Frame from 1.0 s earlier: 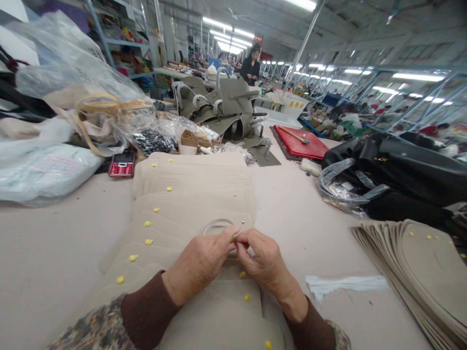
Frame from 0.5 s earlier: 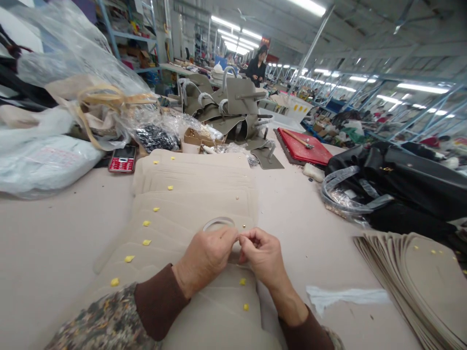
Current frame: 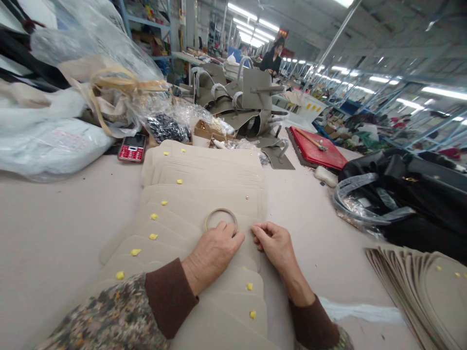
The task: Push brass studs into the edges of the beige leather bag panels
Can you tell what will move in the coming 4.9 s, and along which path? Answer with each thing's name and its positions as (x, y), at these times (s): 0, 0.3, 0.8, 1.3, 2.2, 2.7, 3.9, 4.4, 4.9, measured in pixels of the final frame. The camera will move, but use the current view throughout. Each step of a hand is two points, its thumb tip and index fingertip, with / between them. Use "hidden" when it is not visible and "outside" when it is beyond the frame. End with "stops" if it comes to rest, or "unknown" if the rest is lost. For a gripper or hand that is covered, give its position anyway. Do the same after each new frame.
thin roll of yellow tape: (221, 225) (220, 226) (219, 226) (226, 233) (215, 219) (216, 218) (227, 233) (225, 232) (222, 224)
left hand: (234, 240)/(235, 244) (232, 242)/(234, 246) (229, 240)/(233, 245) (243, 250)/(252, 230) (231, 231)/(231, 237) (230, 233)/(229, 237) (243, 253)/(255, 230) (239, 247)/(237, 256) (233, 243)/(233, 246)
right hand: (253, 227)/(252, 233) (254, 227)/(255, 223) (253, 227)/(250, 233) (253, 246)/(245, 241) (252, 226)/(250, 231) (249, 225)/(251, 219) (257, 251)/(249, 246) (252, 250)/(244, 254) (252, 222)/(251, 228)

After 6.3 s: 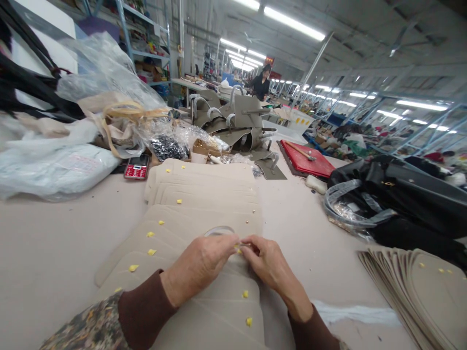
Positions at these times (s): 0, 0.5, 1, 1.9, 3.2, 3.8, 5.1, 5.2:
thin roll of yellow tape: (220, 237) (222, 242) (226, 230) (214, 235) (228, 245) (231, 240) (216, 235) (218, 233)
left hand: (232, 250)/(244, 240) (235, 254)/(236, 257) (239, 240)/(237, 246) (229, 246)/(227, 253) (239, 259)/(248, 240) (242, 250)/(242, 261) (225, 248)/(231, 253) (227, 246)/(231, 251)
right hand: (245, 249)/(240, 248) (248, 255)/(239, 258) (256, 237)/(256, 243) (250, 250)/(248, 257) (251, 260)/(242, 257) (251, 246)/(251, 253) (249, 240)/(245, 245) (248, 244)/(246, 251)

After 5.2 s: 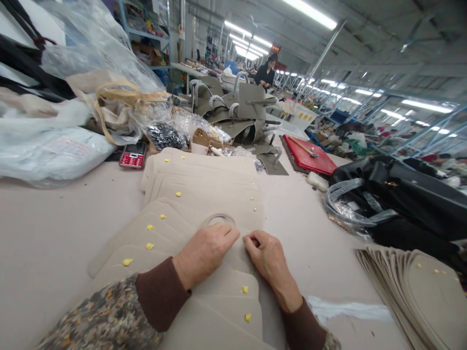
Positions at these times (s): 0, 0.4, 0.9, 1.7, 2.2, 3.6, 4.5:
thin roll of yellow tape: (218, 227) (230, 234) (230, 235) (226, 227) stops
left hand: (227, 240)/(231, 245) (241, 246)/(253, 229) (240, 246)/(238, 252) (235, 242)/(236, 247) (234, 242)/(236, 248) (239, 246)/(237, 250) (235, 248)/(237, 253)
right hand: (248, 239)/(246, 246) (254, 246)/(248, 240) (255, 249)/(246, 252) (256, 245)/(255, 252) (256, 244)/(256, 239) (246, 291)/(242, 294) (255, 252)/(250, 254)

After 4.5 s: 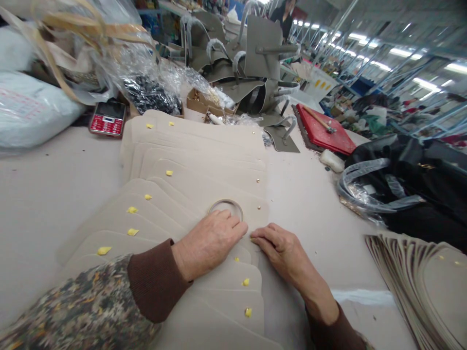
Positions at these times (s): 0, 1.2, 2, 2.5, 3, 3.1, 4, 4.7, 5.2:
thin roll of yellow tape: (225, 215) (230, 211) (236, 210) (236, 204) (230, 207) (230, 207) (213, 181) (222, 205) (220, 207)
left hand: (235, 234)/(236, 240) (243, 230)/(245, 233) (244, 228)/(247, 236) (249, 223)/(249, 231) (239, 226)/(243, 228) (239, 226)/(243, 228) (221, 193)/(226, 198) (234, 223)/(248, 205) (232, 218)/(232, 229)
right hand: (257, 238)/(252, 240) (274, 225)/(268, 221) (269, 232)/(258, 238) (269, 209)/(269, 217) (259, 211)/(257, 219) (259, 210)/(256, 218) (257, 218)/(253, 223) (250, 222)/(240, 222) (249, 222)/(242, 224)

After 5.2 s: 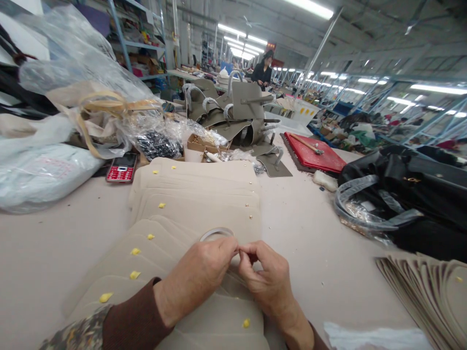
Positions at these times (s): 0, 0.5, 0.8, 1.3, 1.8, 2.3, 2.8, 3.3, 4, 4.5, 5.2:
thin roll of yellow tape: (217, 241) (215, 232) (214, 232) (215, 233) (214, 234) (218, 233) (222, 238) (226, 242) (217, 213) (203, 220) (203, 221)
left hand: (229, 252)/(230, 263) (224, 250)/(226, 255) (225, 251)/(227, 255) (223, 252)/(226, 256) (221, 252)/(225, 258) (232, 246)/(242, 231) (237, 251)/(243, 232) (239, 259)/(247, 248) (233, 226)/(231, 234) (216, 236)/(216, 240) (216, 235)/(215, 241)
right hand: (245, 255)/(238, 258) (250, 243)/(250, 250) (250, 244)/(248, 251) (253, 251)/(250, 254) (249, 259)/(245, 268) (253, 265)/(249, 271) (251, 257)/(244, 256) (250, 256)/(243, 262) (254, 230)/(255, 236) (249, 245)/(251, 250) (248, 255)/(250, 251)

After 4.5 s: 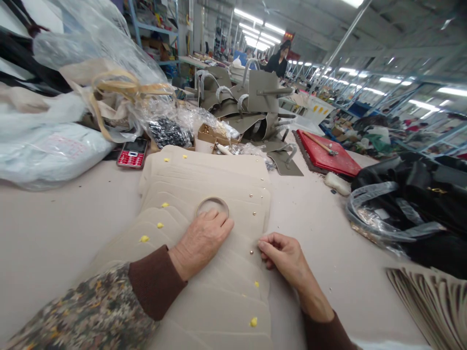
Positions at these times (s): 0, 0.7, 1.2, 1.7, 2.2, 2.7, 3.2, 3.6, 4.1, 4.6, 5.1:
thin roll of yellow tape: (212, 213) (211, 215) (212, 214) (208, 218) (227, 237) (227, 239) (217, 229) (216, 228) (215, 228) (218, 231) (230, 236)
left hand: (224, 231)/(224, 235) (225, 230)/(224, 235) (222, 228)/(224, 232) (216, 235)/(218, 242) (240, 254)/(253, 234) (237, 253)/(238, 262) (228, 247)/(227, 254) (228, 249)/(228, 254) (227, 247)/(227, 253) (226, 248)/(228, 257) (241, 253)/(255, 234)
right hand: (258, 243)/(259, 248) (256, 253)/(258, 249) (253, 252)/(251, 256) (251, 259)/(249, 268) (253, 258)/(246, 253) (253, 258)/(246, 262) (253, 247)/(253, 255) (250, 250)/(247, 257) (252, 254)/(249, 259) (249, 259)/(248, 271) (258, 253)/(252, 246)

